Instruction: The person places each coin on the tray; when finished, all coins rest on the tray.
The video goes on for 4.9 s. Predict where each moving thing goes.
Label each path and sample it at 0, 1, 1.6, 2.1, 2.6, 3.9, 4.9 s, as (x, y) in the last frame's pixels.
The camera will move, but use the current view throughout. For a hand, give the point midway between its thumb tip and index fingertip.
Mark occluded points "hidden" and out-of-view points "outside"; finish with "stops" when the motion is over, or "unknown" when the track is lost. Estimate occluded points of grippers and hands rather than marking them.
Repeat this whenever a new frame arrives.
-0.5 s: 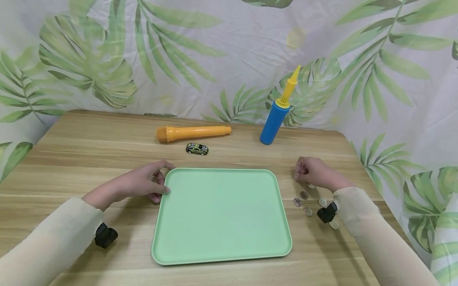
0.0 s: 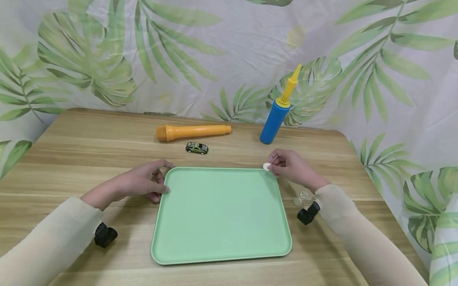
silver coin: (267, 167) (201, 180) (188, 182) stops
right hand: (259, 167) (193, 179) (180, 181) (180, 181) (183, 179) (296, 180) (302, 182)

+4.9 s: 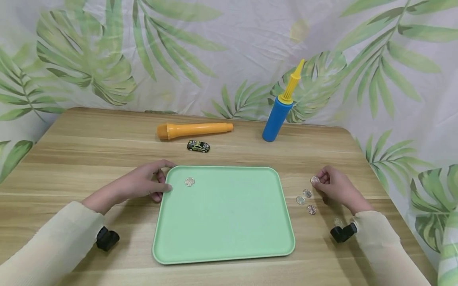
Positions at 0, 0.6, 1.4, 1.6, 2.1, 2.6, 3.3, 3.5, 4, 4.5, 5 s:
silver coin: (315, 180) (300, 172) (239, 178) (231, 177) (211, 179) (206, 180) stops
right hand: (305, 181) (291, 171) (231, 178) (223, 177) (204, 178) (198, 178) (202, 177) (211, 176) (254, 174) (287, 188) (288, 198)

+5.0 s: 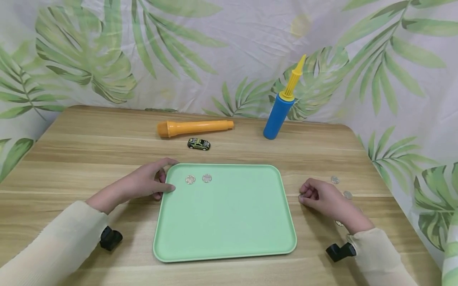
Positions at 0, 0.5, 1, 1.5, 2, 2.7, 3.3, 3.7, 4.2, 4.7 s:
silver coin: (301, 198) (301, 197) (297, 188) (269, 180) (239, 177) (224, 178) stops
right hand: (290, 196) (291, 196) (287, 188) (261, 179) (232, 176) (217, 177) (215, 178) (220, 176) (244, 177) (285, 181)

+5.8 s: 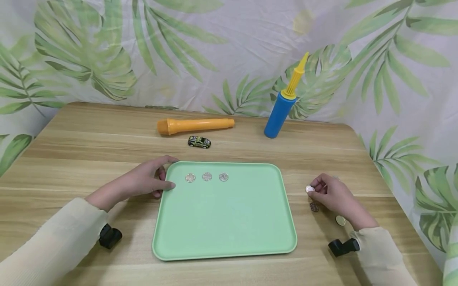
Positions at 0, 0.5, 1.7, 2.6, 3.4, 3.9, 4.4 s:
silver coin: (310, 189) (306, 188) (252, 176) (240, 177) stops
right hand: (300, 190) (299, 187) (245, 176) (233, 177) (252, 175) (284, 187) (300, 203)

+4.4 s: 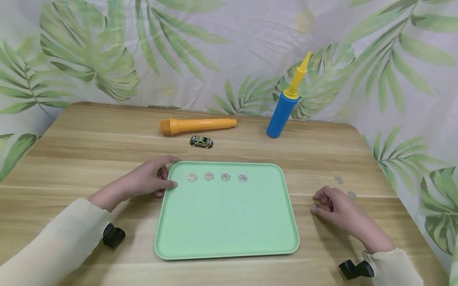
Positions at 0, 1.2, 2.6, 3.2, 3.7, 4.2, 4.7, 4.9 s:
silver coin: (316, 207) (300, 184) (260, 177) stops
silver coin: (331, 197) (331, 197) (331, 197) (331, 197) (331, 197) (332, 197) (330, 195) (325, 190)
right hand: (302, 204) (291, 184) (252, 175) (283, 173) (317, 189) (322, 196) (319, 195) (314, 190)

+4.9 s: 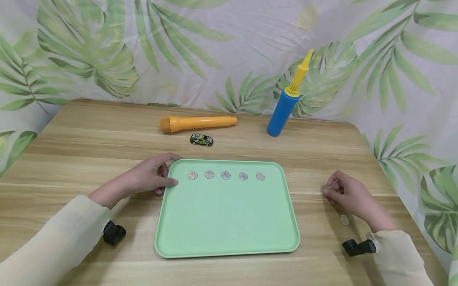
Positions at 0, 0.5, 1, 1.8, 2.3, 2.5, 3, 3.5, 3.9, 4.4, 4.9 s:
silver coin: (326, 189) (285, 177) (243, 180) (194, 195) stops
right hand: (314, 189) (276, 177) (235, 181) (186, 194) (185, 195) (185, 196) (192, 189) (254, 171) (301, 169) (325, 173) (329, 179)

